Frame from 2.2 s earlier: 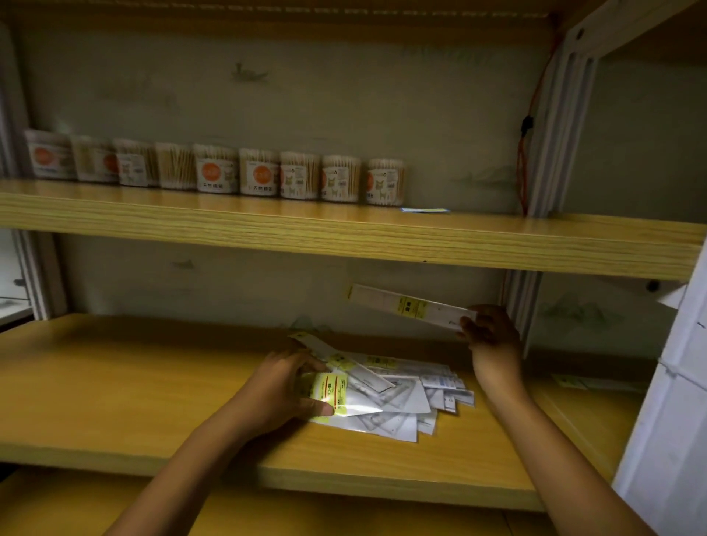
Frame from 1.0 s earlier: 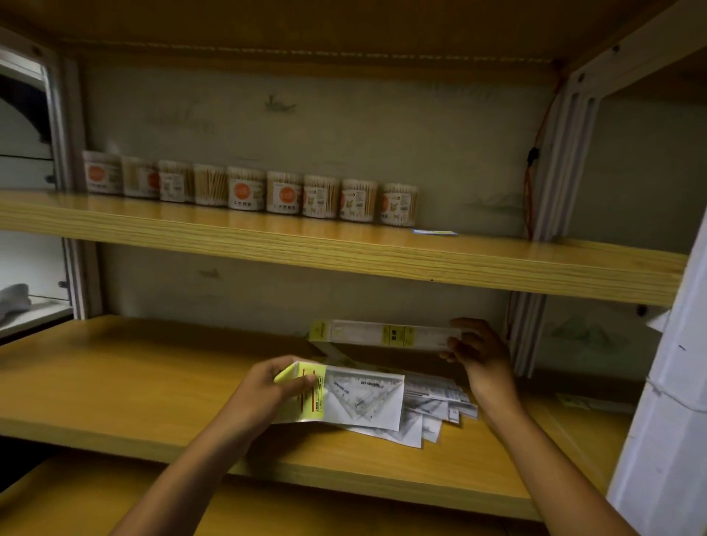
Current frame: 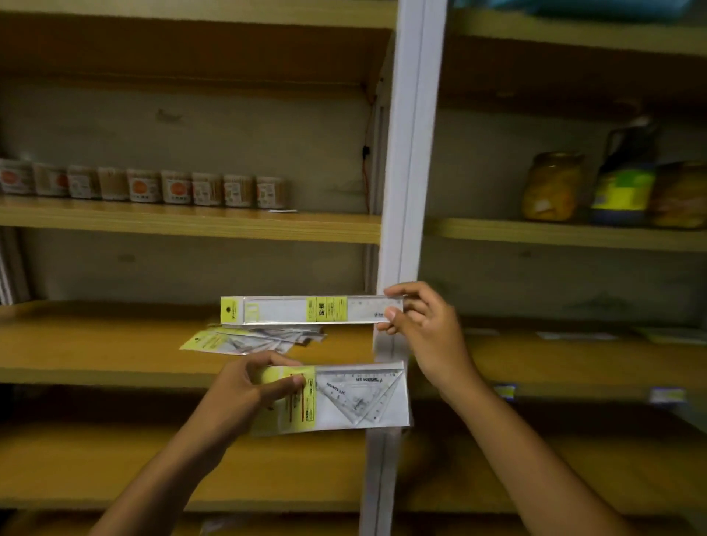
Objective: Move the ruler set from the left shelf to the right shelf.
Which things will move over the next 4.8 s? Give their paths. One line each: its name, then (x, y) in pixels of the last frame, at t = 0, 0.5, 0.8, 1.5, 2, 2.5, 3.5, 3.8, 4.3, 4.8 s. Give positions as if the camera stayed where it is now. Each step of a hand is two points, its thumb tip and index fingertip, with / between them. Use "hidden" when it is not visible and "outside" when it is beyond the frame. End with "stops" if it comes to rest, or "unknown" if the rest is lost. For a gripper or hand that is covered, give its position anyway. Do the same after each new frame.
long ruler in yellow-labelled sleeve: (314, 309) (486, 301) (512, 289) (470, 304) (454, 326) stops
triangle ruler set packet: (331, 398) (528, 394) (542, 358) (548, 330) (593, 333) (579, 328) outside outside (702, 323) (705, 333)
left hand: (304, 377)/(305, 371) (469, 368)/(471, 363) (493, 342)/(496, 335) (475, 335)/(474, 329) (482, 348)/(481, 344) (472, 340)/(472, 336) (646, 331)/(648, 328) (675, 324)/(677, 320) (669, 311)/(650, 309) (678, 322)/(659, 322)
right hand: (388, 310)/(388, 295) (566, 309)/(565, 295) (582, 295)/(580, 283) (510, 304)/(509, 297) (490, 319)/(488, 315) (496, 319)/(492, 316) outside/(701, 332) outside outside outside

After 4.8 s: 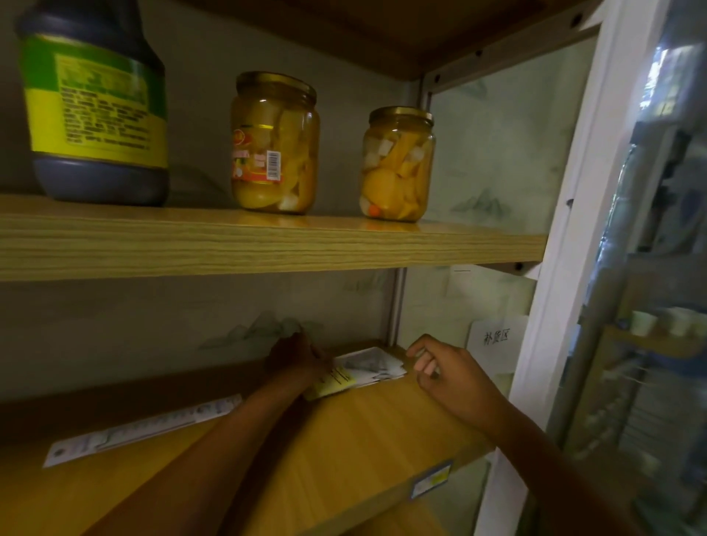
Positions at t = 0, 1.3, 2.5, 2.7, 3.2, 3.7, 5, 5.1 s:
left hand: (335, 354)/(319, 355) outside unknown
right hand: (415, 369)/(413, 360) outside unknown

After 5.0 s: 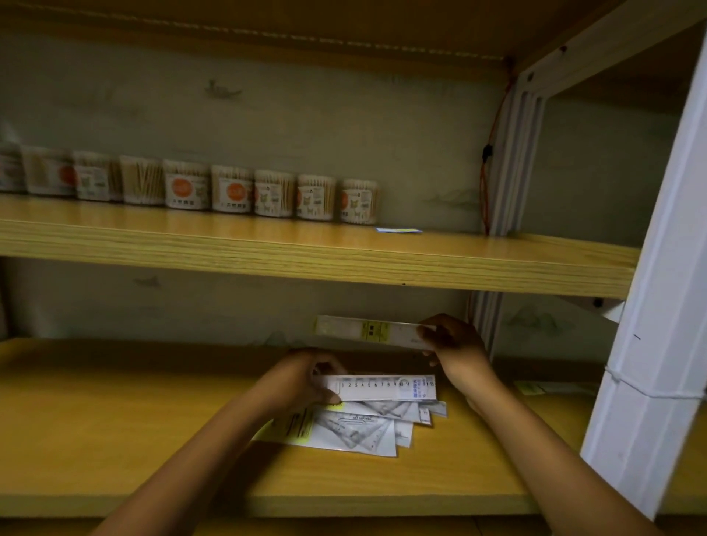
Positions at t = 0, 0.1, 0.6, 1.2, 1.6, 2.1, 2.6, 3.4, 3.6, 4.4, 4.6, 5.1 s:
long ruler in yellow-labelled sleeve: (376, 330) (374, 328) (362, 336) (515, 445) outside outside outside (677, 372) (644, 380) (610, 391) stops
short ruler in white and blue sleeve: (376, 388) (372, 387) (365, 387) (549, 519) outside outside outside outside (704, 440) outside outside outside
left hand: (338, 399)/(345, 375) (338, 390)/(345, 374) (323, 388)/(336, 374) (494, 529)/(486, 491) outside outside outside (697, 444)/(683, 429) (688, 445)/(676, 431) (697, 441)/(687, 430) (690, 440)/(681, 427) outside
right hand: (420, 327)/(418, 329) (421, 327)/(418, 327) (423, 342)/(415, 324) (603, 414)/(590, 385) outside outside outside (692, 366)/(696, 355) (659, 372)/(661, 363) (631, 378)/(627, 382) (645, 377)/(633, 368) outside

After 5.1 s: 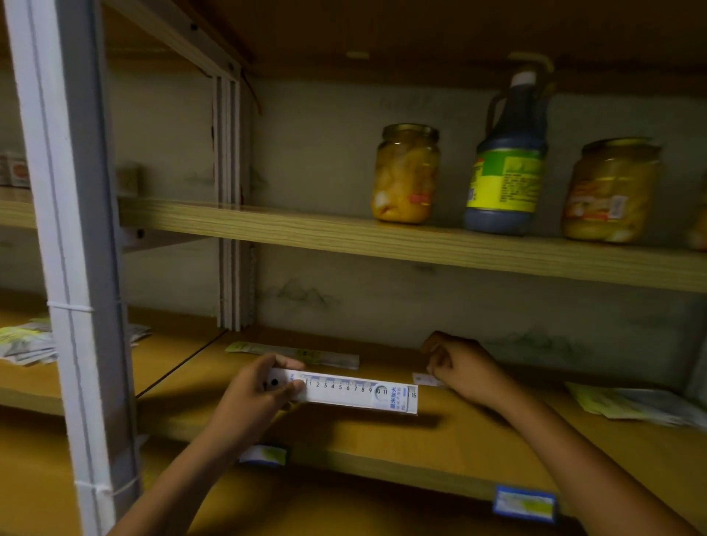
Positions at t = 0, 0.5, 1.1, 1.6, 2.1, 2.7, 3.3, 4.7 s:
short ruler in white and blue sleeve: (342, 391) (459, 389) (479, 381) (460, 383) stops
left hand: (297, 383)/(301, 370) (407, 379)/(411, 371) (438, 367)/(433, 357) (437, 364)/(427, 364) (406, 413)/(400, 393) outside/(66, 513) outside (28, 318)/(41, 311)
right hand: (431, 366)/(423, 351) (548, 395)/(538, 377) (579, 374)/(570, 357) (548, 375)/(539, 357) (481, 420)/(466, 395) (226, 532)/(216, 488) outside (117, 320)/(143, 318)

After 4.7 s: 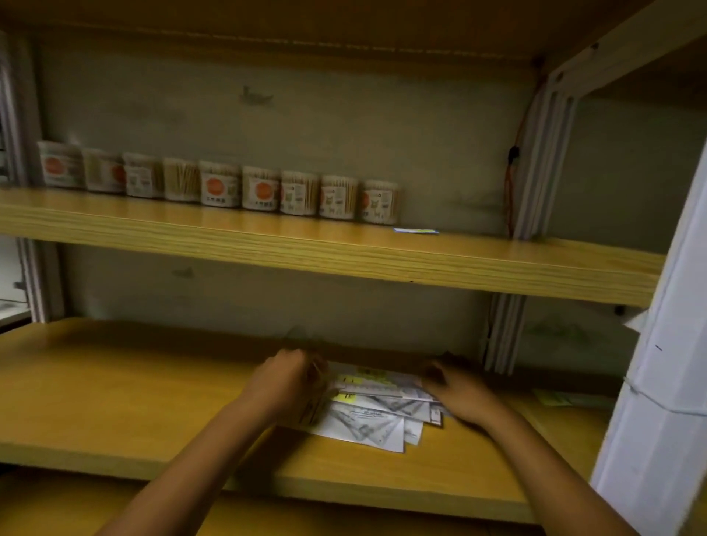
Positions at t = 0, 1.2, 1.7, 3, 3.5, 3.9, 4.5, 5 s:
long ruler in yellow-labelled sleeve: (378, 377) (402, 332) (403, 321) (410, 376) outside outside outside outside
short ruler in white and blue sleeve: (381, 390) (379, 388) (365, 376) (396, 440) outside outside outside outside
left hand: (336, 382)/(324, 368) (336, 396)/(331, 384) (323, 373)/(327, 358) (345, 455)/(336, 431) outside outside outside outside
right hand: (417, 375)/(424, 368) (453, 345)/(452, 343) (453, 343)/(456, 338) (499, 373)/(493, 351) outside outside outside outside

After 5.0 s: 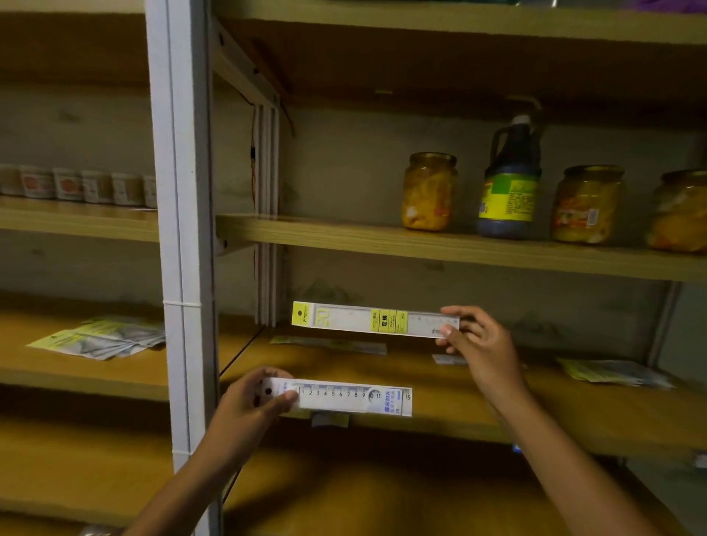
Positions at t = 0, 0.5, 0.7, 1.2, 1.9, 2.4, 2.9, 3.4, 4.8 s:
long ruler in yellow-labelled sleeve: (376, 320) (352, 319) (348, 328) (335, 339) stops
short ruler in white and blue sleeve: (337, 397) (336, 370) (345, 365) (353, 362) (338, 358) (397, 354) (478, 351) (487, 351) (489, 365)
left hand: (292, 394)/(291, 384) (297, 369)/(296, 363) (307, 368)/(305, 361) (312, 366)/(309, 359) (301, 361)/(298, 353) (362, 355)/(358, 348) (446, 349)/(442, 343) (464, 342)/(455, 339) (446, 396)/(442, 379)
right hand: (446, 328)/(444, 311) (397, 322)/(396, 312) (387, 327)/(387, 319) (375, 333)/(374, 330) (382, 336)/(379, 331) (456, 348)/(449, 335) (542, 362)/(532, 347) (548, 352)/(543, 338) (524, 394)/(509, 374)

